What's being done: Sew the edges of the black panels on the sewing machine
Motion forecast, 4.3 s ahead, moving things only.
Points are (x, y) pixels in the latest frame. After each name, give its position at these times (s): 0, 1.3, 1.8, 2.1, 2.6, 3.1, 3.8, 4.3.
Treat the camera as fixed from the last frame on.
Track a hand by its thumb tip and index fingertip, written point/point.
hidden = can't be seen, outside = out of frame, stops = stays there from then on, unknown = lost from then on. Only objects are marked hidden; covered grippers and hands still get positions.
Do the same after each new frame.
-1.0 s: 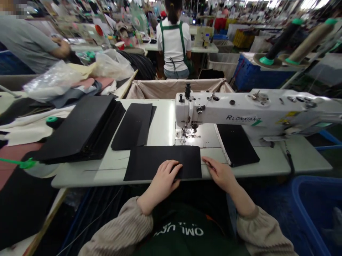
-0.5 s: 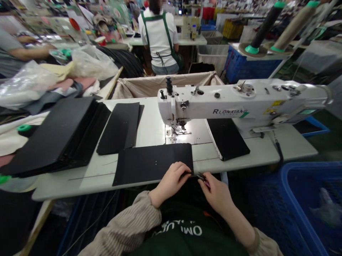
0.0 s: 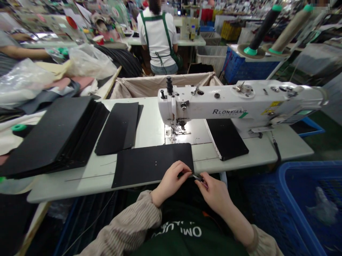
black panel with beige backing: (153, 165) (151, 179) outside (44, 132) stops
black panel with beige backing: (227, 137) (227, 137) (227, 137) (227, 137) (227, 137) (226, 138) (163, 186) (161, 177)
small thread snips: (198, 178) (197, 146) (208, 149) (216, 154) (226, 160) (225, 160) (173, 150) (178, 146)
left hand: (190, 173)/(190, 174) (85, 165)/(97, 165) outside (52, 158)/(64, 148) (165, 136)/(171, 139) (181, 127)/(186, 131) (167, 170)/(172, 157) (164, 156)/(166, 143)
right hand: (198, 181)/(200, 182) (190, 151)/(190, 150) (204, 152)/(202, 145) unknown

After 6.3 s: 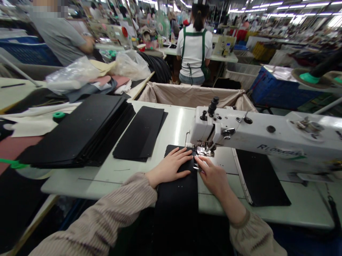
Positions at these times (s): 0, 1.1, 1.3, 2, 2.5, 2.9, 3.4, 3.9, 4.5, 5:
black panel with beige backing: (178, 192) (177, 170) (178, 163) (180, 146) (181, 137) (183, 130) (183, 129) (182, 128) (182, 129) (170, 167)
left hand: (190, 174)/(195, 158) (188, 168)/(194, 162) (188, 168)/(194, 162) (186, 165)/(193, 160) (186, 164)/(192, 158) (187, 161)/(191, 152) (189, 159)/(192, 149) (184, 158)/(193, 150) (185, 156)/(191, 146) (186, 169)/(182, 154)

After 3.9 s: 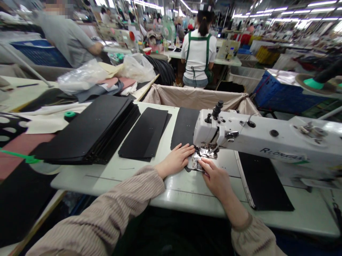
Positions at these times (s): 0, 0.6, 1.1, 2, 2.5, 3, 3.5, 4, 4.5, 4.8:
black panel with beige backing: (186, 130) (185, 131) (173, 166) (173, 189) (174, 190) (174, 187) (166, 209) (72, 93) (89, 127) (89, 127)
black panel with beige backing: (263, 180) (263, 180) (263, 180) (263, 180) (263, 180) (263, 180) (263, 180) (263, 180) (263, 180) (247, 188)
small thread snips: (200, 170) (201, 170) (205, 169) (244, 220) (221, 214) (223, 212) (233, 190) (242, 201) (263, 209) (239, 229)
left hand: (187, 159)/(196, 151) (188, 157)/(194, 148) (189, 170)/(185, 155) (220, 212)/(219, 211) (218, 210)/(215, 213) (146, 205)/(159, 194) (112, 189)/(123, 178) outside (99, 160)/(103, 146) (188, 180)/(198, 173)
right hand: (205, 172)/(199, 160) (205, 172)/(199, 160) (207, 171)/(202, 161) (239, 217)/(237, 217) (223, 219)/(223, 224) (220, 211)/(214, 203) (221, 192)/(221, 192) (233, 197)/(231, 196) (264, 213)/(258, 199) (234, 228)/(227, 226)

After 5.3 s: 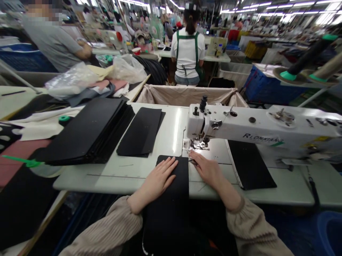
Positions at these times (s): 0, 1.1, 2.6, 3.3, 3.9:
black panel with beige backing: (169, 201) (177, 184) (175, 167) (176, 150) (178, 138)
left hand: (176, 177)/(181, 163) (187, 166)/(191, 151) (185, 160)/(192, 157) (183, 159)/(191, 156) (183, 159)/(190, 156)

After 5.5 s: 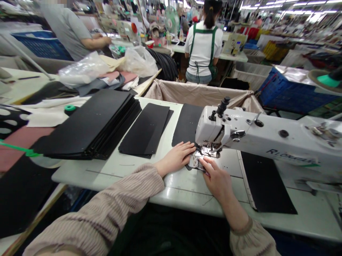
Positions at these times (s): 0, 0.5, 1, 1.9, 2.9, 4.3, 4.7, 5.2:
black panel with beige backing: (188, 127) (187, 128) (164, 157) (168, 184) (169, 186) (87, 119) stops
black panel with beige backing: (267, 181) (267, 181) (267, 181) (267, 181) (267, 181) (267, 181) (249, 187) (166, 208)
small thread snips: (201, 169) (202, 169) (206, 169) (234, 232) (222, 220) (269, 214) (245, 229) (197, 165)
left hand: (191, 158)/(197, 150) (190, 156)/(197, 149) (192, 165)/(188, 150) (215, 218)/(217, 215) (184, 235)/(185, 215) (88, 151)/(95, 138) (179, 175)/(190, 169) (177, 188)/(184, 172)
right hand: (206, 172)/(200, 159) (206, 171)/(201, 159) (208, 171)/(204, 160) (234, 232)/(226, 212) (216, 220)/(216, 205) (264, 216)/(259, 199) (238, 228)/(228, 222) (201, 169)/(195, 156)

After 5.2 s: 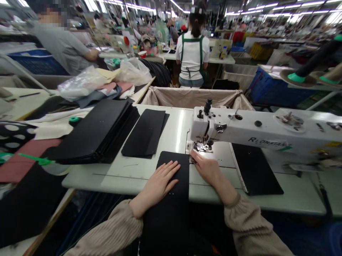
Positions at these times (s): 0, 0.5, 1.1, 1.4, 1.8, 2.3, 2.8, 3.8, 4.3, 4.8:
black panel with beige backing: (169, 199) (177, 185) (179, 184) (179, 182) (179, 181) (179, 170) (180, 157) (181, 137) (182, 130) (182, 129)
left hand: (178, 181)/(182, 166) (192, 170)/(195, 152) (193, 170)/(195, 152) (193, 168)/(195, 152) (192, 166)/(195, 155) (190, 163)/(195, 158) (189, 162)/(195, 159) (188, 160)/(194, 156) (190, 159)/(193, 149) (191, 157)/(193, 146)

